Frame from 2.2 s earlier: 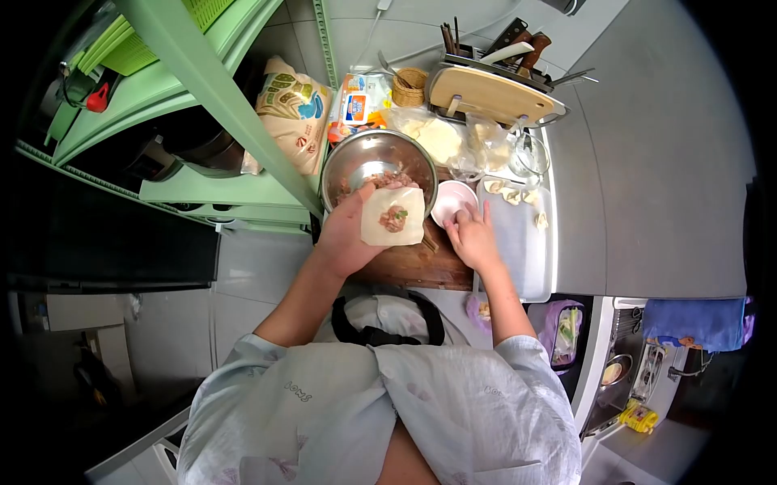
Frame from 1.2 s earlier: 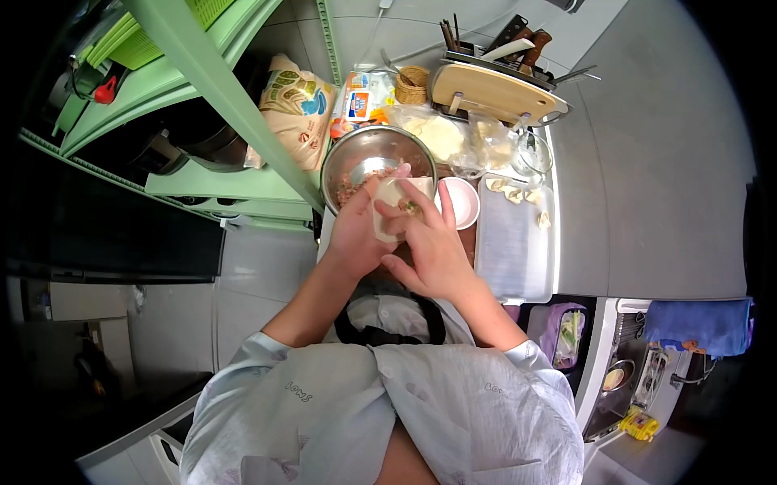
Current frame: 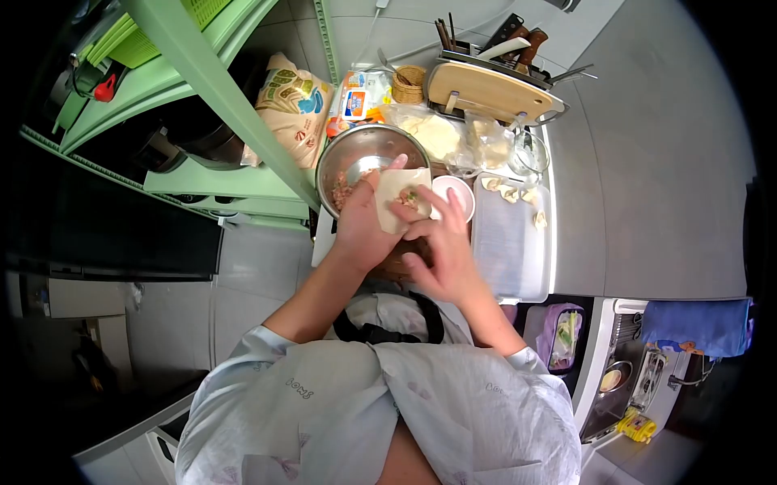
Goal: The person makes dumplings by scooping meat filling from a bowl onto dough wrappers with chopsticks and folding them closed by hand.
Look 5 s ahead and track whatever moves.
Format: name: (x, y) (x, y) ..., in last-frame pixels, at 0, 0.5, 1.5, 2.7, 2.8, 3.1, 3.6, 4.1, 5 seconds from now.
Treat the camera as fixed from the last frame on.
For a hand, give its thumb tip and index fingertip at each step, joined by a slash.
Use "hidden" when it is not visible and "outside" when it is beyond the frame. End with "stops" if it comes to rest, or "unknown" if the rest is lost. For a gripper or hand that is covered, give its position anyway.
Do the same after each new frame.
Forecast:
meat-filled dumpling wrapper: (402, 199) (393, 197) (396, 195) (422, 241) (425, 247) (422, 242) (430, 253) (432, 232) (439, 239)
left hand: (372, 176)/(404, 163) (362, 175)/(392, 157) (367, 170)/(398, 152) (422, 253)/(440, 231) (424, 266)/(446, 243) (426, 258)/(446, 238) (432, 253)/(453, 232) (420, 226)/(427, 223) (437, 243)/(443, 234)
right hand: (407, 250)/(415, 239) (445, 220)/(449, 219) (417, 261)/(422, 250) (435, 246)/(438, 237) (431, 245)/(434, 235) (428, 242)/(429, 230) (434, 253)/(430, 242) (439, 244)/(443, 234) (445, 245)/(445, 239)

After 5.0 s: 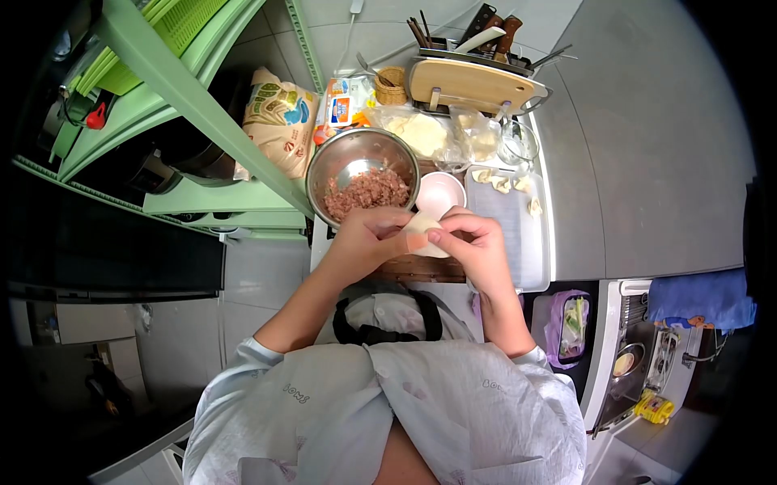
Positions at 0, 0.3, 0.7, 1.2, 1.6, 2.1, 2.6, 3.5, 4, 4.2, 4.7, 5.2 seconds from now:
meat-filled dumpling wrapper: (424, 233) (426, 233) (429, 239) (436, 238) (429, 235) (430, 235) (424, 233) (419, 199) (418, 199) (421, 200) (437, 219) (519, 193)
left hand: (421, 237)/(427, 227) (417, 251)/(418, 242) (415, 250)/(413, 246) (404, 257)/(407, 250) (418, 254)/(420, 238) (418, 242)/(417, 237) (413, 222)/(420, 216) (404, 207)/(407, 199) (406, 213)/(411, 208) (404, 210)/(414, 210) (416, 215)/(421, 211) (389, 204)/(395, 203)
right hand: (430, 238)/(430, 232) (425, 237)/(423, 236) (434, 229)/(432, 228) (451, 226)/(449, 226) (425, 239)/(424, 231) (427, 222)/(422, 215) (440, 239)/(443, 231) (430, 210)/(435, 203) (428, 211)/(425, 204) (429, 208)/(423, 205) (452, 223)/(446, 220) (523, 200)/(526, 206)

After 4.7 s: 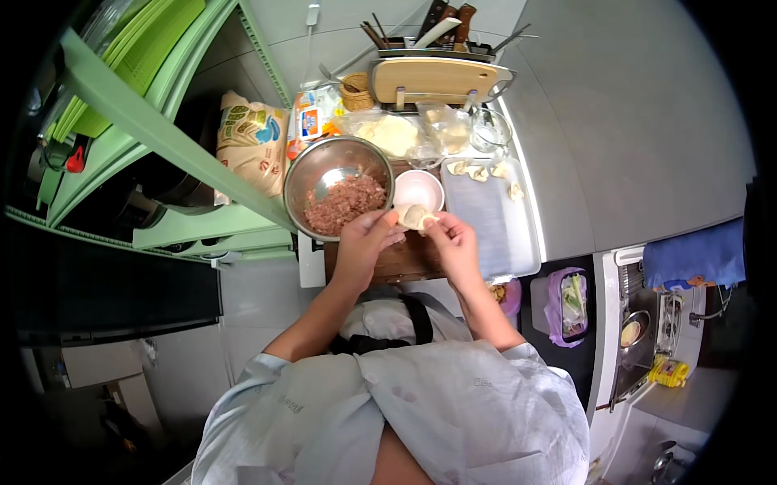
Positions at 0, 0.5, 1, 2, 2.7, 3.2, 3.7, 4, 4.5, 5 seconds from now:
meat-filled dumpling wrapper: (414, 217) (498, 180) stops
meat-filled dumpling wrapper: hidden hidden hidden (341, 143) (293, 232) (289, 230) (275, 243) (274, 242) (293, 237) (292, 244)
pair of wooden chopsticks: (388, 232) (388, 232) (388, 232) (388, 232) (390, 223) (384, 191) (368, 182) (367, 183) (395, 184) (405, 192)
left hand: (390, 216)/(396, 212) (361, 210)/(368, 207) (325, 209)/(333, 215) (299, 190)/(340, 192) (270, 222)/(288, 206) (265, 222)/(284, 205) (251, 237)/(268, 219) (251, 237)/(268, 220) (272, 227)/(289, 212) (270, 236)/(287, 218)
right hand: (428, 219)/(422, 217) (501, 186)/(505, 191) (462, 165)/(458, 160) (350, 162)/(352, 155) (365, 216)/(366, 213) (383, 171)/(372, 185) (344, 166)/(348, 182) (351, 167)/(349, 180) (404, 163)/(385, 180) (397, 175)/(395, 189)

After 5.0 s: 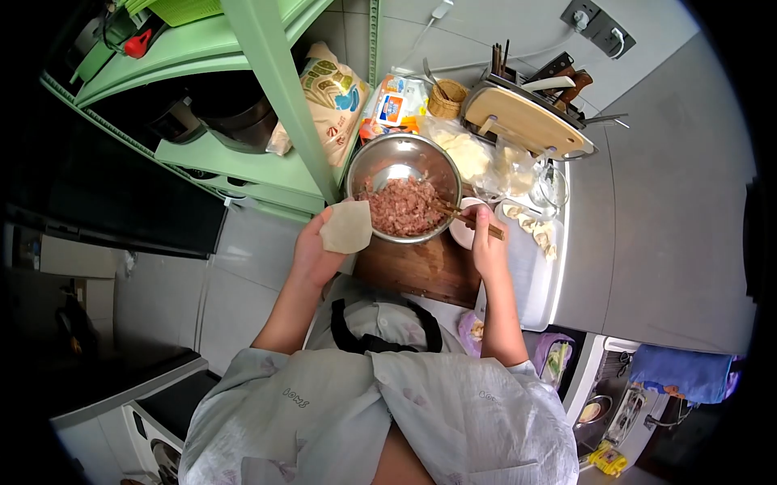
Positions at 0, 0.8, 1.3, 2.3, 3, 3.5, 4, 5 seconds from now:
meat-filled dumpling wrapper: (346, 227) (354, 230) (398, 216) (399, 218) (392, 222) (390, 223) (386, 242) (417, 252)
pair of wooden chopsticks: (469, 219) (473, 217) (465, 240) (487, 261) (485, 269) (499, 262) (435, 242) (470, 273)
left hand: (327, 210)/(350, 199) (333, 213)/(357, 203) (377, 195)/(406, 185) (378, 196)/(404, 186) (373, 198)/(405, 189) (368, 200)/(397, 192) (365, 217)/(399, 213) (398, 218)/(428, 211)
right hand: (483, 207)/(469, 216) (506, 216)/(479, 215) (512, 236)/(484, 240) (548, 262)/(509, 264) (537, 268)/(495, 270) (546, 269)/(509, 265) (431, 250)/(445, 221) (464, 258)/(471, 251)

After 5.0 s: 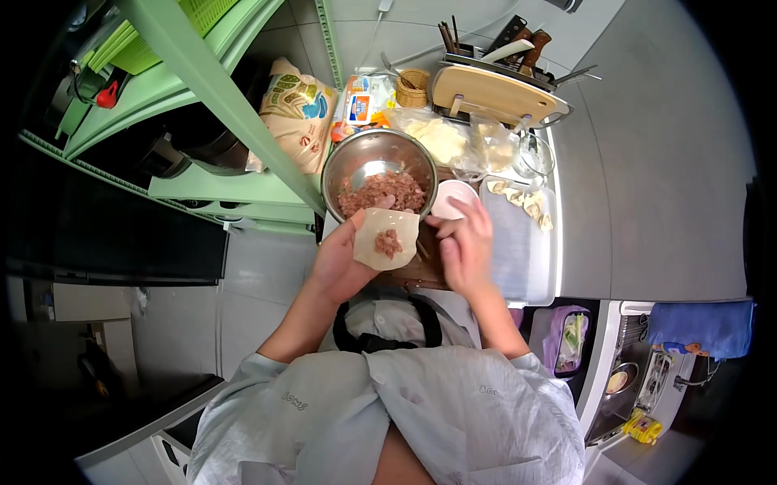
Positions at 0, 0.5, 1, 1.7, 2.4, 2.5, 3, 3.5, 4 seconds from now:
meat-filled dumpling wrapper: (387, 240) (388, 232) (388, 217) (388, 212) (385, 205) (387, 205) (404, 218) (422, 251) (423, 259)
left hand: (362, 210)/(394, 199) (361, 202)/(392, 186) (356, 190)/(388, 174) (354, 185)/(385, 168) (351, 178)/(378, 158) (354, 179)/(383, 160) (372, 184)/(409, 165) (426, 230)/(445, 216) (430, 274)/(456, 241)
right hand: (437, 239)/(443, 231) (453, 219)/(458, 216) (397, 295)/(398, 280) (443, 241)/(451, 236) (425, 260)/(436, 247) (423, 251)/(436, 244) (444, 239)/(438, 225) (440, 245)/(440, 233) (427, 248)/(428, 237)

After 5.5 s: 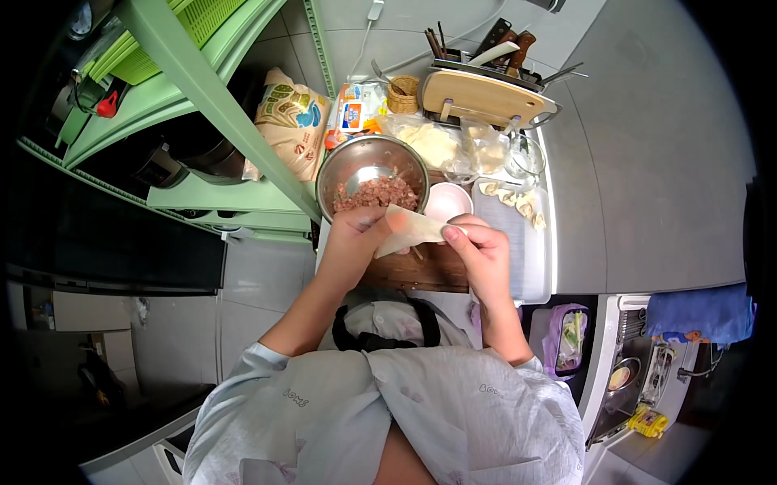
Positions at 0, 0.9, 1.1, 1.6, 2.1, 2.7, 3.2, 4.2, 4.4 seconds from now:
meat-filled dumpling wrapper: (412, 229) (428, 241) (430, 239) (435, 243) (436, 262) (433, 237) (424, 214) (430, 215) (430, 219)
left hand: (399, 217)/(409, 222) (410, 254)/(414, 260) (409, 255)/(414, 262) (429, 260)/(432, 244) (422, 253)/(423, 251) (416, 239)/(421, 225) (409, 222)/(418, 215) (417, 228)/(424, 218) (416, 222)/(421, 207)
right hand: (445, 232)/(441, 236) (435, 230)/(430, 237) (442, 228)/(437, 239) (434, 247)/(433, 248) (432, 249)/(430, 237) (456, 245)/(458, 232) (432, 232)/(434, 221) (437, 222)/(435, 220) (441, 226)/(438, 222)

